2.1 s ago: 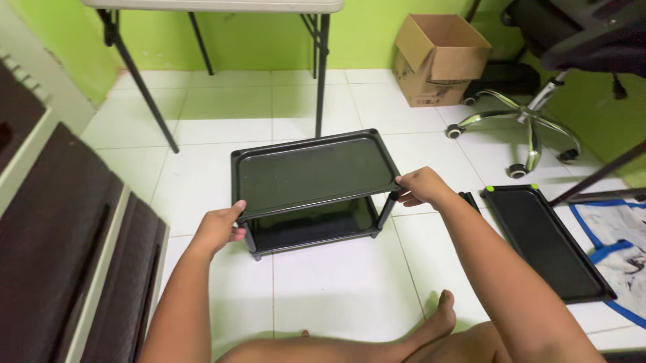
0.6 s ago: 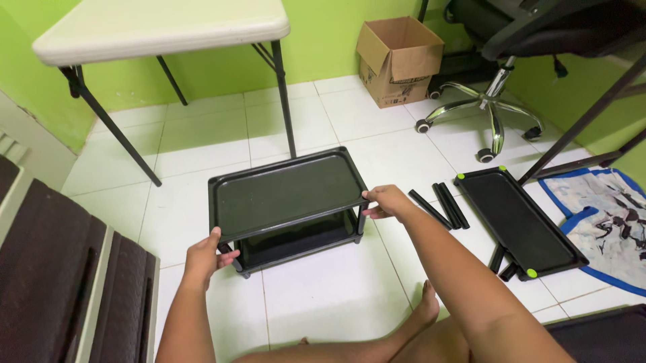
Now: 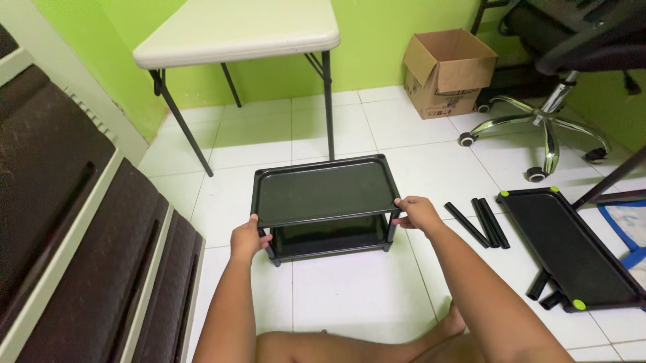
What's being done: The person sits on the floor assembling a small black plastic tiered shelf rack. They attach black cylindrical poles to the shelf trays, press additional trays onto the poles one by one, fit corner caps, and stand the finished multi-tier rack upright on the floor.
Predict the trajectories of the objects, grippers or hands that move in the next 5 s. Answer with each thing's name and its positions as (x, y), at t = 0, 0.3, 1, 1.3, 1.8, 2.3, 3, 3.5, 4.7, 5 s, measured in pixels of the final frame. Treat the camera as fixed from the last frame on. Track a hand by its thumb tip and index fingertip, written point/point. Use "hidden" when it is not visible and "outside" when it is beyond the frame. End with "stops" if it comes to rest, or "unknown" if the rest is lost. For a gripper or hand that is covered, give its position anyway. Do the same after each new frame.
black plastic shelf tray: (325, 190) (308, 203) (295, 217) (293, 220) (303, 222) (310, 219) (327, 225) (333, 230) (336, 234) (334, 238)
left hand: (254, 214)/(263, 226) (282, 224)/(239, 223) (388, 227)/(377, 199) (385, 230)/(377, 201) (356, 213)/(332, 188) (323, 228)/(298, 203) (254, 183)/(256, 184) (250, 186)/(252, 189) (258, 202)/(233, 188) (257, 202)/(232, 188)
right hand: (396, 200)/(395, 209) (381, 231)/(383, 241) (381, 192)/(380, 195) (381, 194)/(378, 198) (386, 199)/(382, 203) (388, 197)/(388, 209) (270, 166)/(273, 165) (264, 172)/(261, 182) (240, 176)/(244, 175) (245, 185)/(249, 180)

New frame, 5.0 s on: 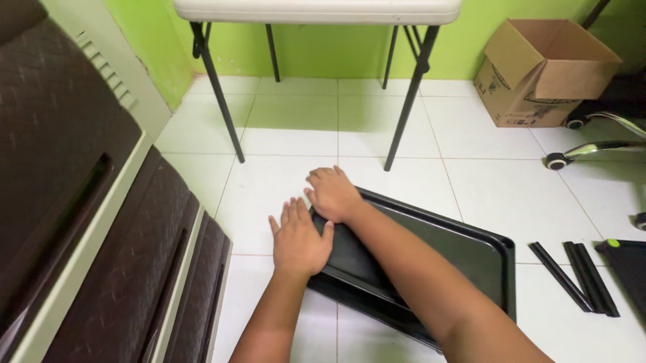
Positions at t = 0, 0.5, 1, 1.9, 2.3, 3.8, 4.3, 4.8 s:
black plastic shelf tray: (406, 264) (402, 264) (381, 252) (361, 247) (355, 246) (344, 212) stops
black cylindrical pole: (560, 276) (560, 276) (560, 276) (560, 276) (560, 276) (549, 279) (588, 269) (630, 264)
left hand: (330, 223)/(296, 197) (336, 221)/(302, 196) (332, 225)/(295, 200) (560, 346)/(524, 270) (550, 348)/(514, 274) (523, 268)/(519, 239) (586, 262)/(581, 242) (644, 246)/(628, 212)
right hand: (309, 190)/(312, 182) (308, 190)/(309, 168) (478, 218)/(474, 222) (477, 241)/(471, 227) (479, 239)/(470, 227) (560, 311)/(571, 299) (564, 285)/(574, 281) (574, 289)/(572, 274)

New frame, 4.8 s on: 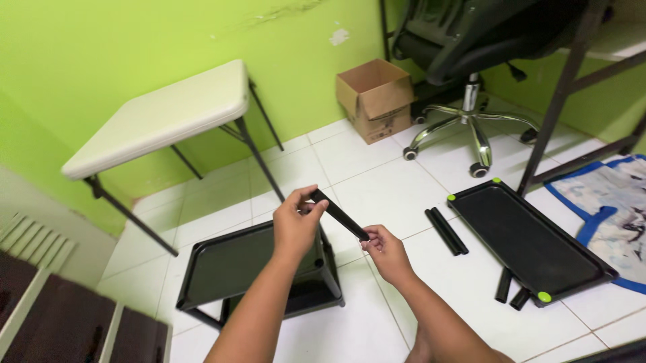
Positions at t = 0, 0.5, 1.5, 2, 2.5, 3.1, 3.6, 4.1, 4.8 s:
black cylindrical pole: (340, 215) (310, 235) (301, 236) (302, 235) (300, 224) (298, 220) (293, 216) stops
black cylindrical pole: (441, 232) (441, 232) (441, 232) (441, 232) (441, 232) (441, 232) (441, 232) (436, 232) (428, 239)
left hand: (325, 203)/(316, 187) (304, 220)/(295, 204) (302, 232)/(292, 216) (302, 231)/(290, 216) (300, 219)/(286, 203) (298, 216)/(287, 200) (307, 223)/(296, 195) (413, 228)/(414, 213) (417, 227)/(414, 215)
right hand: (363, 243)/(362, 234) (323, 261)/(323, 254) (292, 239)/(283, 239) (296, 243)/(295, 247) (306, 245)/(314, 236) (302, 235)/(303, 227) (357, 239)/(361, 233) (445, 241)/(452, 244) (435, 252)/(455, 256)

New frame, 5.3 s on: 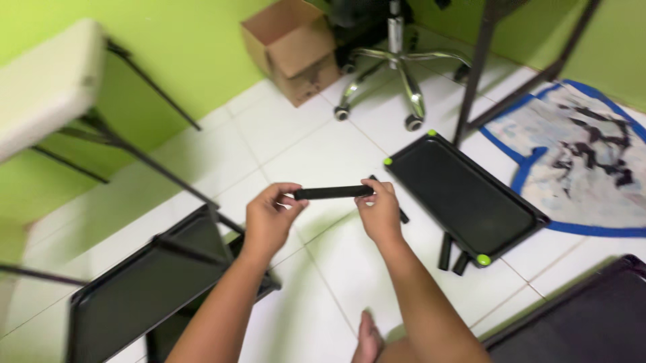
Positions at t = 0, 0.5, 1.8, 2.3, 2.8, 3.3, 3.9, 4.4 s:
black cylindrical pole: (333, 192) (124, 279) outside outside outside outside outside outside
left hand: (305, 203)/(298, 189) (61, 312)/(38, 284) outside/(43, 358) (55, 362)/(49, 353) (61, 353)/(55, 348) (67, 344)/(56, 340) outside (304, 251)/(304, 237)
right hand: (358, 199)/(362, 182) (237, 233)/(232, 210) outside outside outside outside (81, 354)/(82, 342) (415, 202)/(417, 205)

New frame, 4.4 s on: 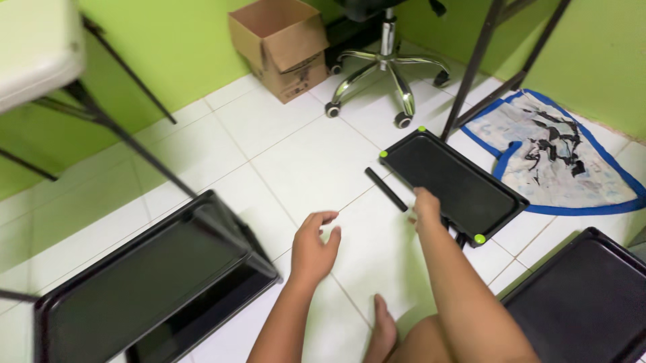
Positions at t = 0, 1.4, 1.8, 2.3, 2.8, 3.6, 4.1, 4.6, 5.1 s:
black cylindrical pole: (387, 190) (350, 153) (212, 119) (185, 151) (180, 154) (183, 155) (185, 156) (185, 163) (198, 180)
left hand: (338, 228)/(336, 214) (351, 141)/(337, 127) (209, 100)/(188, 74) (178, 130)/(165, 125) (182, 137)/(172, 138) (184, 142)/(174, 135) (186, 144)/(174, 137) (185, 152)/(171, 148) (195, 117)/(149, 87)
right hand: (416, 189)/(415, 192) (357, 181)/(362, 166) (233, 164)/(234, 147) (219, 182)/(218, 172) (194, 168)/(191, 162) (195, 156)/(201, 163) (195, 157)/(199, 163) (199, 174)/(200, 177) (303, 171)/(308, 157)

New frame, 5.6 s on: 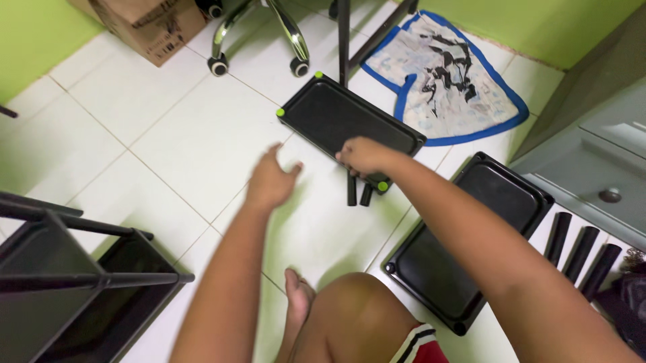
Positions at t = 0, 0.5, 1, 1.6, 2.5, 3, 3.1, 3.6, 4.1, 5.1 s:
black cylindrical pole: (351, 188) (333, 180) (291, 180) (93, 184) outside outside outside outside outside outside
left hand: (300, 166)/(276, 143) (336, 204)/(322, 191) (290, 221)/(282, 213) (32, 216)/outside outside outside outside outside outside outside
right hand: (335, 156)/(344, 163) (331, 194)/(327, 191) (302, 173)/(304, 148) (194, 133)/(197, 130) outside outside outside outside outside outside

